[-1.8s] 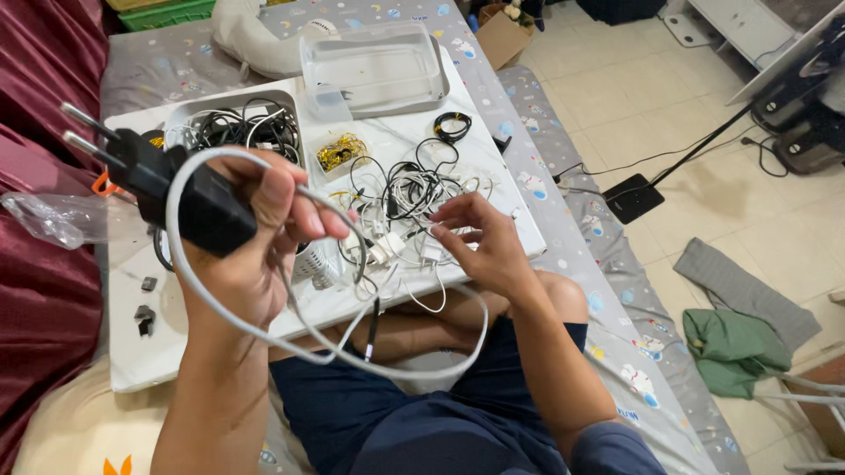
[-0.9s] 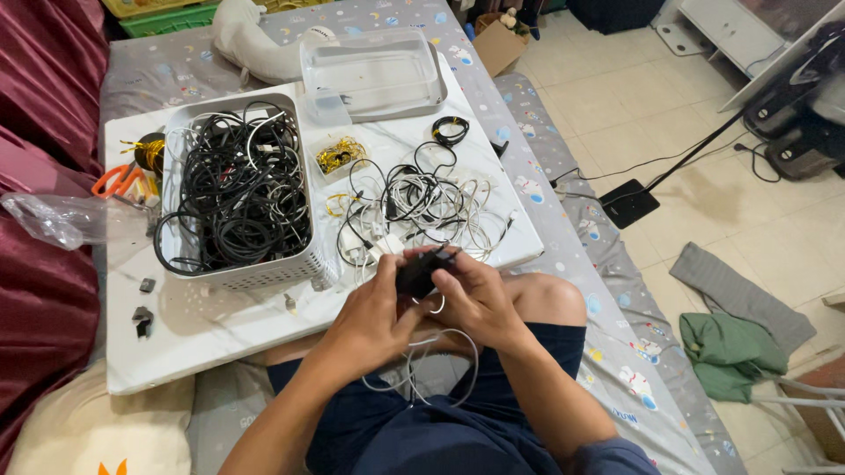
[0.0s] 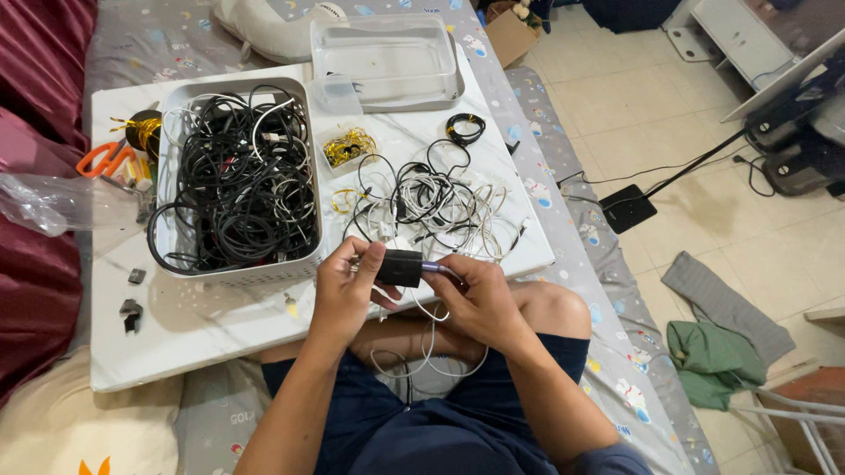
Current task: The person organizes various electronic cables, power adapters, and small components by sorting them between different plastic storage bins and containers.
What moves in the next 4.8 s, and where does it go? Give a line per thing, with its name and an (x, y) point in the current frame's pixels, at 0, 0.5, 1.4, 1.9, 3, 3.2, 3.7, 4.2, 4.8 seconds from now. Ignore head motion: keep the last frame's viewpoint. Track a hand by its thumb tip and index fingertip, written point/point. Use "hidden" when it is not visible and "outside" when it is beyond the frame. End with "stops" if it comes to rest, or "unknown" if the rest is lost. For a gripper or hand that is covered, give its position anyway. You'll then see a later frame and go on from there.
black USB power adapter: (399, 268) (402, 271) (402, 254) (427, 253) (344, 85) (341, 83) (336, 68) stops
grey USB cable with purple plugs: (428, 340) (433, 343) (433, 341) (425, 337) (433, 266) (433, 266) (427, 248) (434, 279) (466, 255)
left hand: (379, 246)/(380, 261) (379, 247)/(385, 261) (369, 252)/(389, 255) (446, 299)/(442, 279) (425, 283)/(435, 281) (424, 281)/(435, 279) (417, 255)/(431, 252) (427, 272)/(429, 256) (428, 276)/(433, 257)
right hand: (427, 276)/(428, 276) (430, 280)/(433, 260) (420, 290)/(428, 246) (447, 239)/(425, 246) (357, 95)/(348, 76) (345, 98)/(342, 71) (362, 58)/(359, 40) (479, 240)/(462, 247) (627, 257)/(610, 300)

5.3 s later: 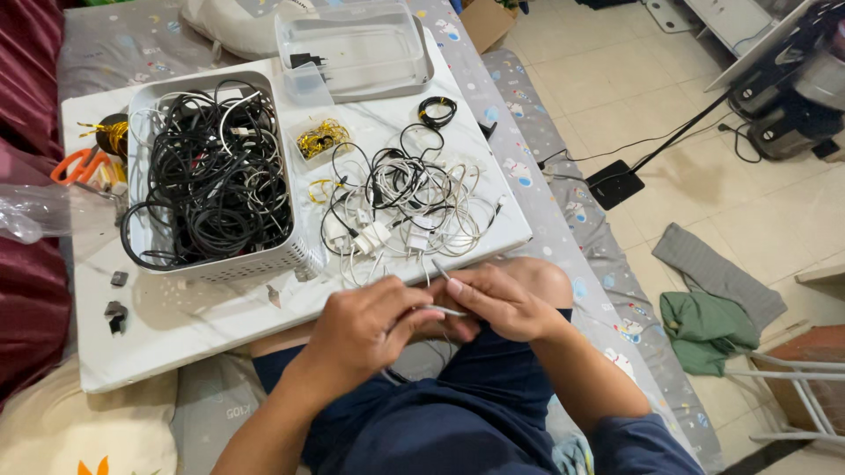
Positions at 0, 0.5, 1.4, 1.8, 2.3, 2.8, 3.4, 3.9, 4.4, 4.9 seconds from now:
grey USB cable with purple plugs: (436, 311) (420, 282) (438, 244) (425, 262) (410, 275) (411, 273) (411, 272) (427, 264) (403, 273) (393, 284)
left hand: (430, 312)/(425, 298) (417, 273)/(422, 246) (394, 308)/(399, 276) (423, 347)/(422, 325) (398, 272)/(398, 248) (389, 278)/(394, 241) (393, 284)/(394, 246) (398, 332)/(401, 300) (413, 348)/(400, 342) (377, 289)/(379, 257)
right hand: (452, 280)/(428, 303) (448, 260)/(429, 294) (503, 222)/(463, 230) (441, 259)/(410, 231) (440, 260)/(438, 297) (433, 253)/(430, 290) (443, 251)/(412, 276) (464, 238)/(418, 236) (401, 277)/(377, 249) (419, 264)/(420, 300)

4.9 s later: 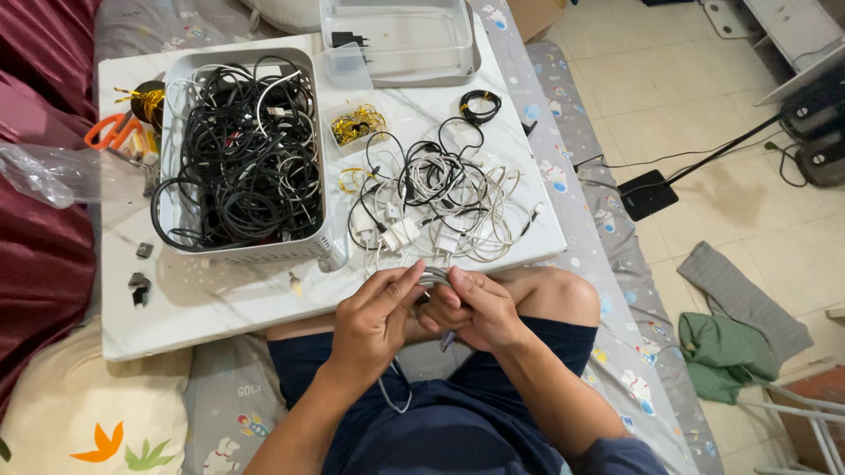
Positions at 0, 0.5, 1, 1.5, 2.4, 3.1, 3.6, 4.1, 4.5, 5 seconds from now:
grey USB cable with purple plugs: (433, 285) (423, 286) (425, 283) (431, 280) (414, 304) (419, 294) (428, 271) (396, 294) (408, 300) (414, 295)
left hand: (417, 289)/(424, 257) (415, 278)/(422, 258) (409, 296)/(404, 262) (405, 300)/(400, 267) (398, 294)/(404, 280) (405, 308)/(403, 271) (398, 338)/(403, 303) (395, 350)/(405, 326) (379, 286)/(383, 271) (389, 307)/(392, 289)
right hand: (460, 266)/(458, 304) (436, 282)/(432, 310) (460, 264)/(448, 295) (467, 259)/(428, 271) (446, 289)/(412, 326) (457, 271)/(453, 308) (464, 261)/(421, 261) (413, 298)/(386, 299) (445, 285)/(440, 318) (449, 265)/(449, 302)

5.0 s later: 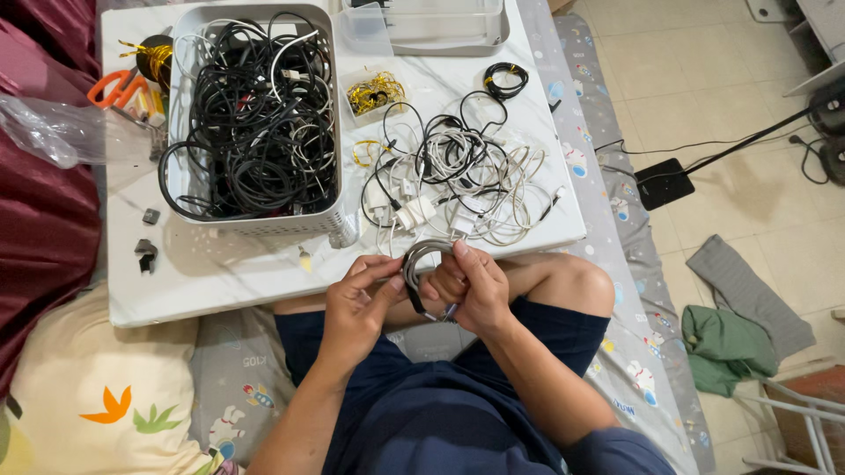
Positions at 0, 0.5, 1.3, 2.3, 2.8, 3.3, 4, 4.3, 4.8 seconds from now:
grey USB cable with purple plugs: (428, 270) (429, 268) (424, 268) (456, 141) (459, 99) stops
left hand: (400, 282)/(404, 263) (413, 282)/(407, 258) (414, 272)/(424, 247) (428, 139)/(429, 76) (380, 71)/(393, 73) (377, 84)/(383, 86) (373, 56)/(376, 58) (361, 63)/(360, 61) (400, 51)/(387, 57)
right hand: (466, 241)/(464, 279) (465, 234)/(469, 273) (447, 261)/(446, 294) (486, 130)/(496, 163) (490, 87)/(494, 117) (485, 93)/(490, 124) stops

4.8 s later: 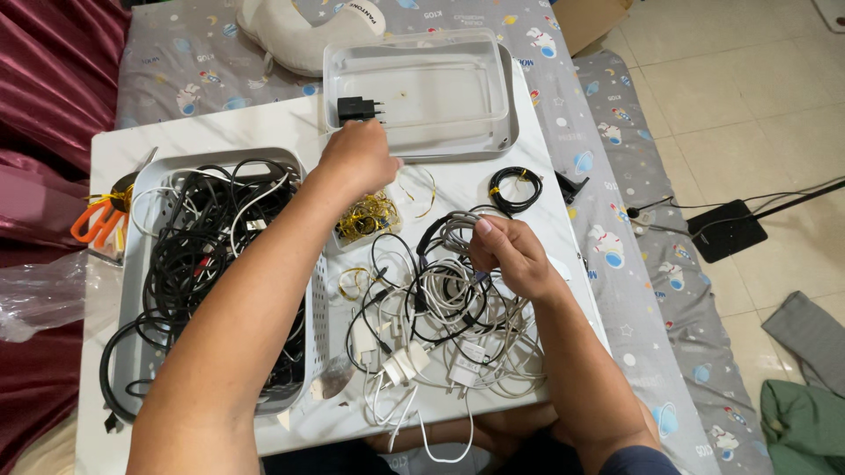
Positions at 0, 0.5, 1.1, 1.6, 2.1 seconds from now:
left hand: (388, 166)/(374, 171) (371, 204)/(380, 204) (369, 202)/(372, 199) (355, 188)/(355, 184) (364, 173)/(363, 171)

